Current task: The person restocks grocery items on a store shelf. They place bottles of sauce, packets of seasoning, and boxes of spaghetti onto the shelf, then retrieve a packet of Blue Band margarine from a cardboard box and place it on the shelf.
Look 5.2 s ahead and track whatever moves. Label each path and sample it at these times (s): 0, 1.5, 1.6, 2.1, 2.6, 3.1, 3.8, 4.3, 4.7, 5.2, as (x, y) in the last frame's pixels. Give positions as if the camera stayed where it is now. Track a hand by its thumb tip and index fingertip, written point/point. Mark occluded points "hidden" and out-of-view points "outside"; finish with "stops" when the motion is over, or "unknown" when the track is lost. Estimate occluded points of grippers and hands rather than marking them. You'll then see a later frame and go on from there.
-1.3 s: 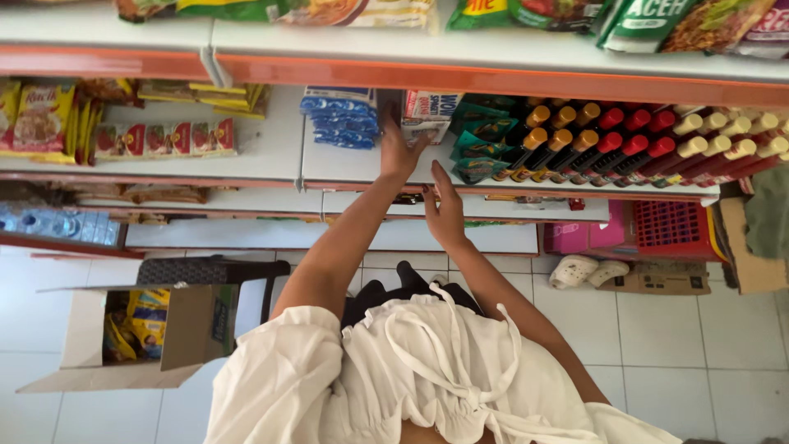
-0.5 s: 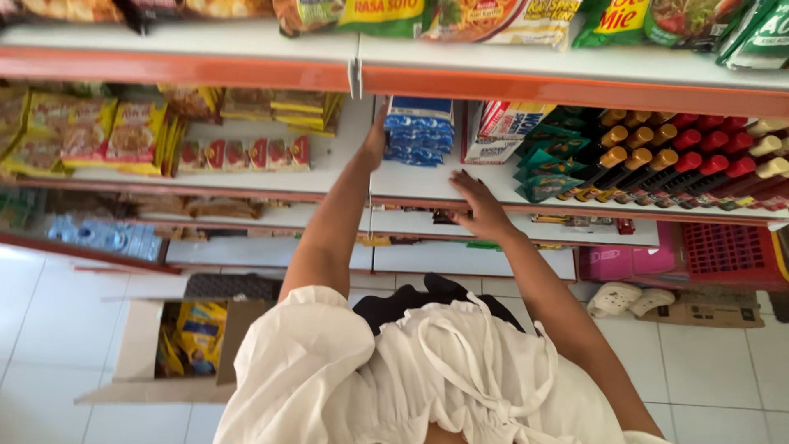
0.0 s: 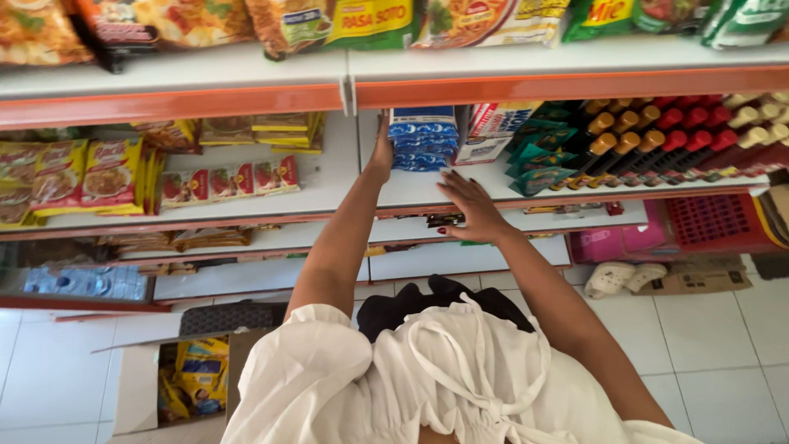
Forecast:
stack of blue and white packets: (423, 138) (429, 133) (426, 133) (441, 121) stops
thin stack of yellow seasoning packets: (226, 130) (226, 130) (226, 130) (226, 130) (226, 130) (226, 130) (229, 120) (225, 114) (247, 115) (291, 111)
left hand: (384, 111)/(381, 113) (388, 161)/(402, 142) (385, 171)/(401, 155) (330, 222)/(354, 205) (292, 278)/(314, 256) (275, 308)/(293, 285) (275, 310)/(289, 287) (271, 318)/(284, 295) (273, 310)/(287, 288) (283, 301)/(300, 279)
right hand: (444, 231)/(437, 184) (435, 155)/(425, 115) (433, 155)/(425, 117) (368, 160)/(371, 132) (329, 80)/(329, 80) (332, 83)/(342, 77) (257, 113)/(258, 115) (248, 87)/(259, 92) (272, 89)/(295, 85) (314, 85)/(337, 73)

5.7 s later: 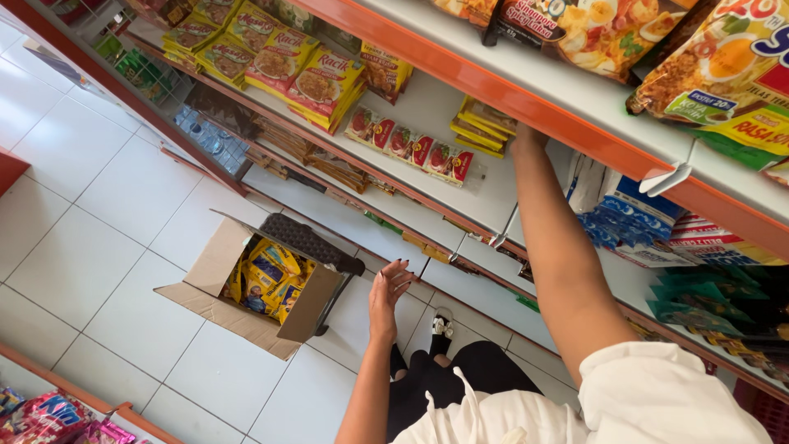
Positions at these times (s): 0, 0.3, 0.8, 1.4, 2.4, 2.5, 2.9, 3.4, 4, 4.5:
thin stack of yellow seasoning packets: (492, 118) (493, 116) (455, 97) (440, 81) (438, 79) (440, 81) (442, 82) (425, 53) stops
thick stack of yellow seasoning packets: (480, 131) (482, 128) (445, 116) (431, 105) (426, 102) (427, 103) (428, 104) (417, 69) stops
left hand: (381, 275)/(399, 263) (381, 276)/(398, 264) (378, 279)/(395, 267) (374, 280)/(390, 268) (372, 283)/(387, 271) (370, 283)/(385, 271) (371, 281)/(387, 270) (382, 286)/(400, 276) (446, 337)/(459, 329) (372, 362)/(381, 348)
right hand: (530, 89)/(534, 88) (525, 90)/(532, 90) (481, 77)/(479, 85) (468, 54)/(475, 60) (433, 96)/(464, 63) (438, 93)/(467, 65) (444, 97)/(477, 72) (478, 161)/(498, 139) (538, 327)/(539, 308) (467, 335)/(457, 326)

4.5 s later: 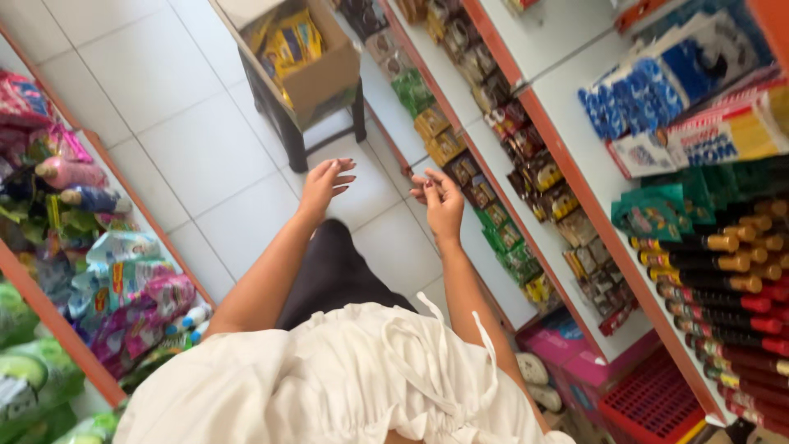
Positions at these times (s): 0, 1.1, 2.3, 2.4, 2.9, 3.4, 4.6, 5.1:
yellow Blue Band margarine packet: hidden (313, 61) (317, 33) (305, 4) outside outside outside (384, 2)
left hand: (335, 162)/(348, 161) (290, 94)/(286, 84) (290, 53)/(276, 22) (297, 32)/outside outside outside outside/(380, 1) (380, 2)/outside
right hand: (428, 183)/(424, 173) (318, 63)/(322, 62) (321, 31)/(322, 34) (319, 24)/(318, 31) outside outside outside/(416, 5) (392, 15)/(396, 24)

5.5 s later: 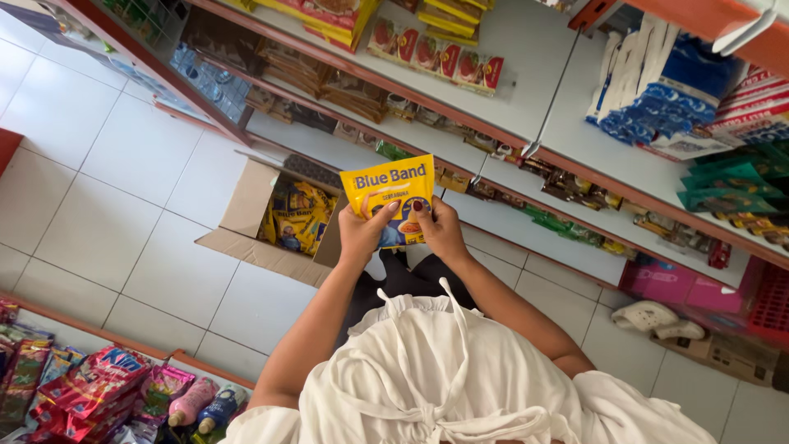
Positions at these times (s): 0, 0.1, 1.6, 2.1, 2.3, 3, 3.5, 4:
thick stack of yellow seasoning packets: (452, 16) (452, 16) (452, 9) (443, 3) stops
yellow Blue Band margarine packet: (391, 201) (388, 196) (350, 190) (352, 198) (351, 198) (393, 161) (395, 178) (400, 169)
left hand: (395, 204)/(389, 194) (393, 198)/(386, 189) (350, 194)/(344, 188) (352, 198)/(346, 193) (354, 200)/(346, 193) (379, 159)/(386, 164) (384, 171)/(390, 179) (388, 164)/(393, 171)
right hand: (415, 202)/(411, 205) (437, 170)/(430, 167) outside (467, 93)/(474, 52) (456, 91)/(465, 48) (423, 167)/(433, 124) (548, 53)/(590, 30) (537, 56)/(565, 27)

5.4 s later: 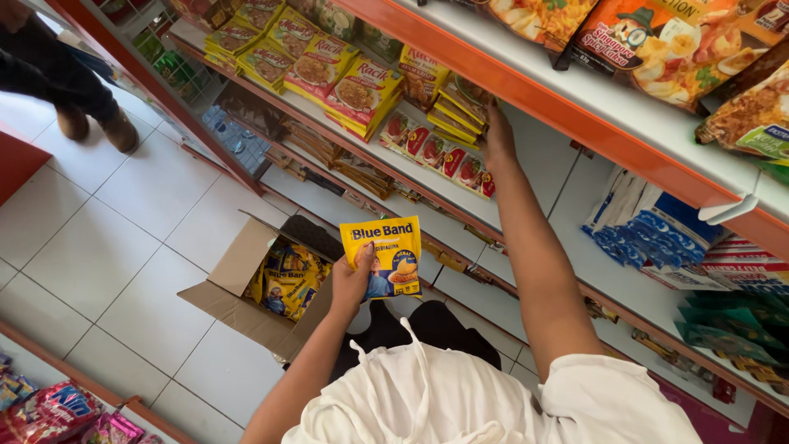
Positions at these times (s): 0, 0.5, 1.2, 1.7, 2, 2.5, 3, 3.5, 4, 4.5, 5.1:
yellow Blue Band margarine packet: (382, 257) (380, 256) (384, 251) (397, 245) (399, 245) (399, 250) (412, 335) (478, 401) outside outside outside
left hand: (371, 248)/(376, 253) (369, 248)/(374, 252) (375, 243)/(380, 246) (387, 235)/(392, 237) (389, 234)/(395, 239) (389, 240)/(395, 244) (397, 316)/(405, 327) (461, 369)/(456, 394) outside outside outside
right hand: (491, 101)/(483, 99) (486, 106)/(502, 98) (493, 98)/(497, 102) (491, 88)/(494, 99) (488, 95)/(493, 101) (493, 102)/(502, 101) (484, 310)/(489, 292) (526, 401)/(523, 390) outside outside outside/(689, 424)

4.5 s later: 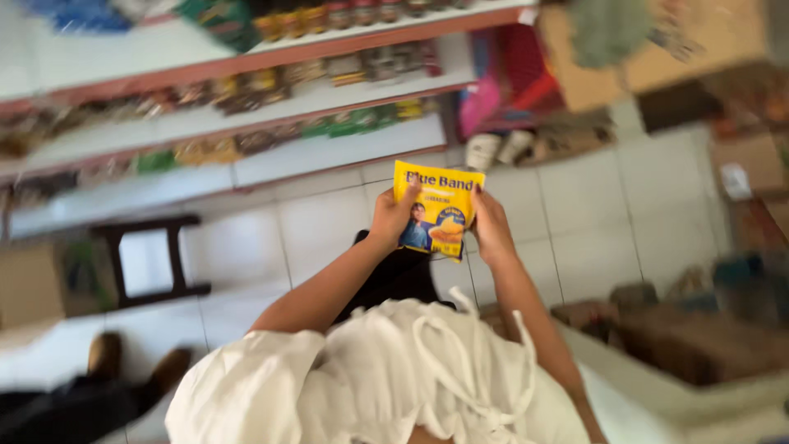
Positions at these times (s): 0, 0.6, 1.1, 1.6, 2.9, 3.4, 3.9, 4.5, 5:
yellow Blue Band margarine packet: (436, 208) (383, 211) (514, 159) (628, 90) (586, 95) (597, 81) (625, 76) (628, 130) (618, 147)
green cleaning cloth: (609, 30) (609, 30) (609, 30) (609, 30) (573, 24) (588, 12) outside (698, 38) (704, 121)
left hand: (417, 180)/(422, 196) (340, 207)/(364, 210) (468, 146)/(484, 161) (617, 121)/(601, 116) (580, 109)/(572, 109) (579, 98)/(579, 97) (598, 94)/(597, 87) (607, 147)/(600, 117) (594, 151)/(600, 138)
right hand: (477, 186)/(462, 187) (354, 150)/(332, 141) (530, 149)/(518, 143) (642, 86)/(627, 96) (555, 60)/(546, 7) (578, 3)/outside outside (675, 93)/(633, 100) (660, 105)/(646, 95)

